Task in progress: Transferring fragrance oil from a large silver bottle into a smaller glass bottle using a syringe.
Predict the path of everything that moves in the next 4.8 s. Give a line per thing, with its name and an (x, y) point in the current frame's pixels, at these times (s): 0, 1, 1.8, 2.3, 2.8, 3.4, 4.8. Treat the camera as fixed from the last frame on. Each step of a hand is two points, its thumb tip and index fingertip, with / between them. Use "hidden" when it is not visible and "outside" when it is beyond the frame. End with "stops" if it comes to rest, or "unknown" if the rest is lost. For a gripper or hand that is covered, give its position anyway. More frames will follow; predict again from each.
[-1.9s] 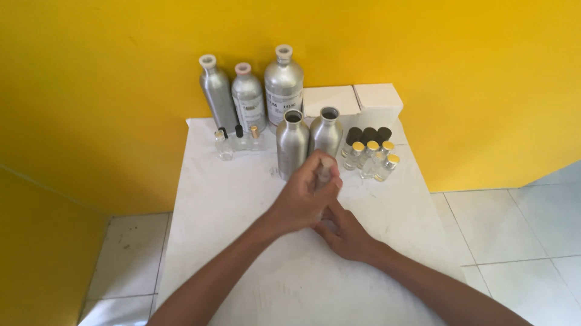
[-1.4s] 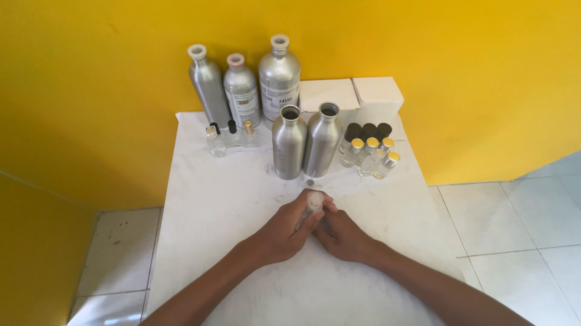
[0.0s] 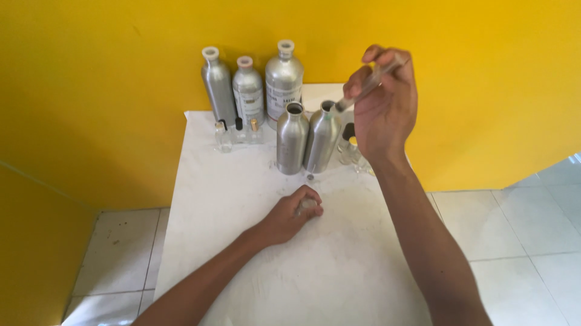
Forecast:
clear plastic syringe with green needle hub: (365, 87) (294, 82) (301, 79) (301, 77) (304, 78) (310, 72) (299, 79)
right hand: (383, 76)/(384, 64) (292, 64)/(283, 76) (307, 55)/(296, 64) (308, 56)/(293, 62) (314, 53)/(297, 60) (325, 48)/(310, 53) (302, 56)/(287, 62)

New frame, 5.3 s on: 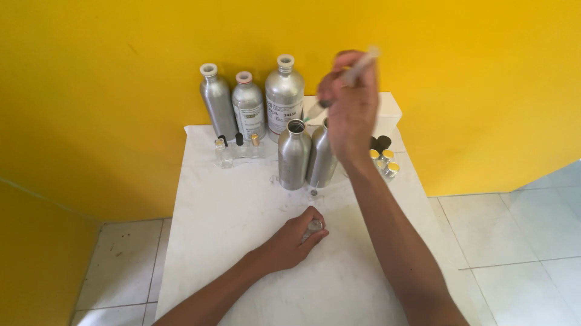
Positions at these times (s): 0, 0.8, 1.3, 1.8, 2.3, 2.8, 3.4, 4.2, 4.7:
clear plastic syringe with green needle hub: (343, 81) (354, 159) (354, 164) (351, 171) (352, 175) (339, 174) (382, 86) (339, 115) (338, 111)
small clear glass bottle: (312, 228) (307, 211) (305, 220) stops
left hand: (323, 234)/(320, 228) (325, 212)/(324, 210) (325, 220)/(324, 222) (325, 222)/(324, 225) (327, 221)/(321, 224) (328, 224)/(321, 228) stops
right hand: (333, 81)/(340, 61) (390, 128)/(359, 166) (403, 134)/(365, 172) (381, 137)/(364, 173) (381, 145)/(366, 177) (362, 143)/(347, 177) (395, 71)/(392, 49) (345, 99)/(322, 96) (348, 91)/(326, 89)

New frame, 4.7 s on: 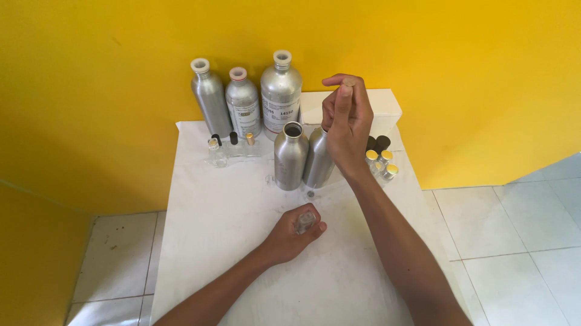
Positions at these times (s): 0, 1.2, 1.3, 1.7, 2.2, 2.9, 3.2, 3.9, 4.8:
clear plastic syringe with green needle hub: (339, 109) (427, 280) (385, 280) (392, 292) (333, 268) (354, 177) (342, 185) (342, 186) (336, 180)
left hand: (325, 223)/(316, 231) (324, 226)/(322, 232) (325, 225)/(321, 232) (325, 222)/(321, 232) (333, 226)/(325, 238) (328, 224)/(322, 232) (326, 224)/(320, 233) (331, 235)/(318, 232) (328, 222)/(319, 234)
right hand: (349, 88)/(325, 84) outside/(459, 315) outside outside (301, 317)/(318, 273) (382, 140)/(370, 180) (364, 148)/(355, 184) (361, 151)/(362, 179) (364, 157)/(351, 172)

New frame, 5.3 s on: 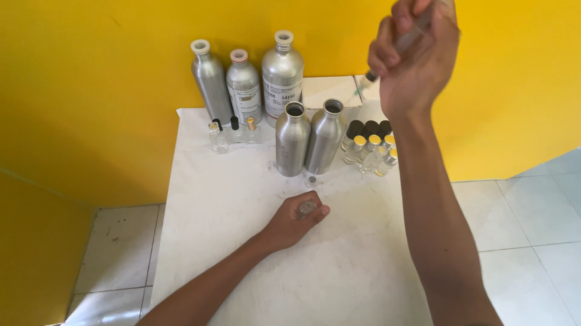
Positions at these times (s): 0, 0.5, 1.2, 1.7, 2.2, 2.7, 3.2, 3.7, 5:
clear plastic syringe with green needle hub: (402, 45) (351, 78) (344, 87) (346, 81) (343, 81) (344, 83) (349, 81) (348, 78) (437, 42)
small clear glass bottle: (305, 209) (305, 208) (305, 205) (311, 201) (312, 202) (314, 200) stops
left hand: (327, 209)/(318, 219) (326, 209)/(317, 219) (324, 203)/(318, 218) (306, 207)/(320, 193) (311, 203)/(320, 194) (316, 203)/(318, 192) (318, 205)/(315, 191) (319, 204)/(317, 188) (321, 204)/(327, 190)
right hand: (440, 11)/(421, 17) (362, 51)/(342, 56) (358, 64)/(335, 75) (358, 58)/(342, 72) (355, 57)/(338, 70) (357, 57)/(342, 70) (368, 52)/(350, 63) (363, 52)/(344, 63) (477, 33)/outside

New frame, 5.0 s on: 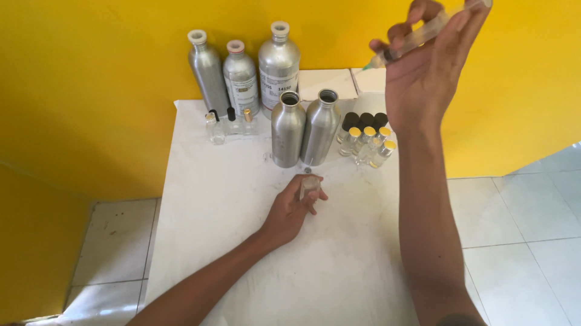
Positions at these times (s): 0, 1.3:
clear plastic syringe with green needle hub: (423, 34) (350, 136)
right hand: (460, 26)/outside (379, 94)/(366, 133)

